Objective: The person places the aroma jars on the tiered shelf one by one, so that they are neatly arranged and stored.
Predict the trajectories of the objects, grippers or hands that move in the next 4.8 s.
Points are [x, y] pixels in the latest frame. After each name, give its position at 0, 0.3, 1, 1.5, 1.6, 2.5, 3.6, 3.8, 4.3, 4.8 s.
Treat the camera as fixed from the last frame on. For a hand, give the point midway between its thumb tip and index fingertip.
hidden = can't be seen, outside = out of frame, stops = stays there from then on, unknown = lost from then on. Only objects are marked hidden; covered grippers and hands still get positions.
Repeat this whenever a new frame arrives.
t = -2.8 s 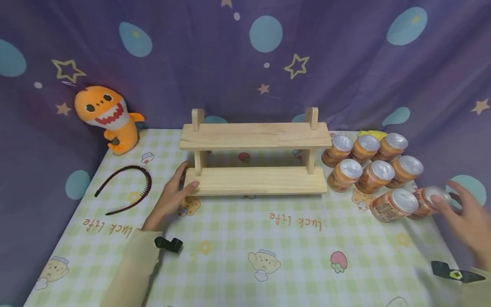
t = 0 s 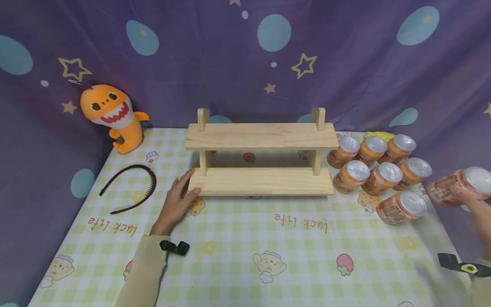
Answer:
orange aroma jar with silver lid: [460, 187] [463, 176] [431, 152] [392, 141] [385, 139] [329, 126] [282, 121] [275, 121] [256, 121] [242, 122]
right hand: [461, 180] [469, 166] [426, 146] [389, 133] [381, 131] [323, 118] [273, 114] [267, 114] [247, 113] [232, 114]

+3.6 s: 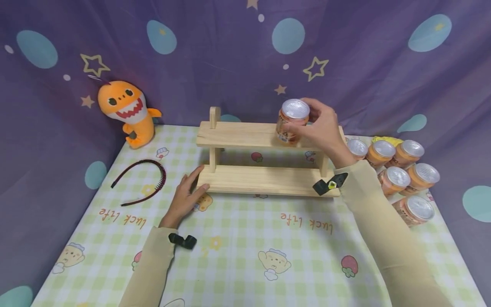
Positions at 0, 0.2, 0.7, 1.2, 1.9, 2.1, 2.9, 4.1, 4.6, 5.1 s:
orange aroma jar with silver lid: [292, 121] [286, 120] [268, 120] [253, 121] [234, 121] [229, 121] [223, 121] stops
right hand: [283, 114] [278, 113] [259, 112] [243, 113] [223, 113] [219, 113] [213, 113] [264, 114] [291, 121] [333, 132]

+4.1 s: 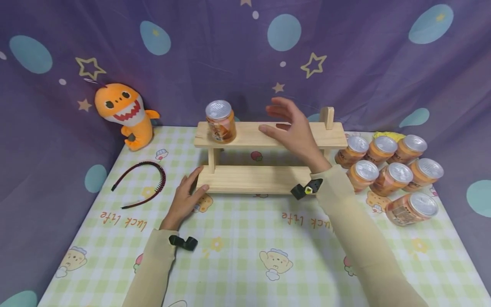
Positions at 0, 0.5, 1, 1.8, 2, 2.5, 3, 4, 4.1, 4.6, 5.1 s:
right hand: [261, 113] [288, 120] [331, 130] [406, 154] [422, 163] [450, 180] [440, 190] [413, 200] [411, 200] [405, 200] [412, 199]

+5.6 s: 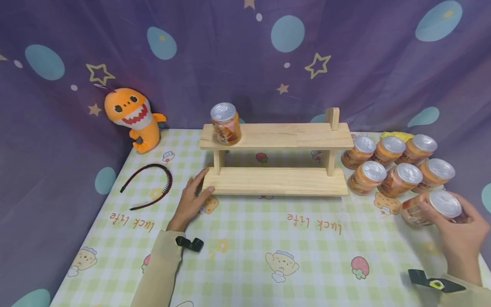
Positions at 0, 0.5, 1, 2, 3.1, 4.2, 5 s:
orange aroma jar with silver lid: [431, 208] [435, 203] [435, 192] [407, 169] [369, 143] [326, 123] [290, 117]
right hand: [427, 198] [429, 192] [427, 181] [399, 157] [359, 131] [315, 112] [277, 105]

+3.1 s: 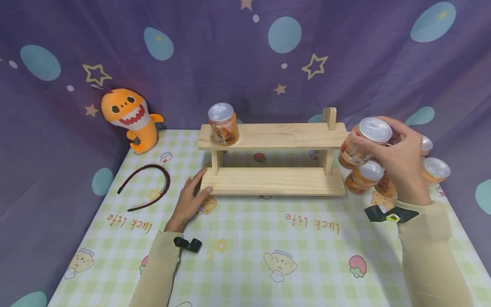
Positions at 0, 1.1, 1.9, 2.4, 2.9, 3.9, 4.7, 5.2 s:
orange aroma jar with silver lid: [365, 142] [323, 123] [287, 118] [272, 119] [262, 121] [254, 124] stops
right hand: [356, 131] [312, 112] [275, 106] [260, 108] [249, 112] [242, 113] [277, 105] [319, 111]

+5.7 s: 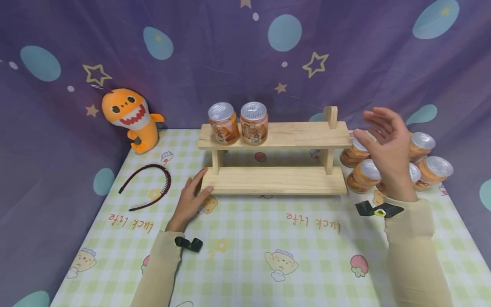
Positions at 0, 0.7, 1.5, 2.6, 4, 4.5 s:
right hand: [358, 120] [396, 127] [433, 142] [434, 159] [425, 165] [429, 162]

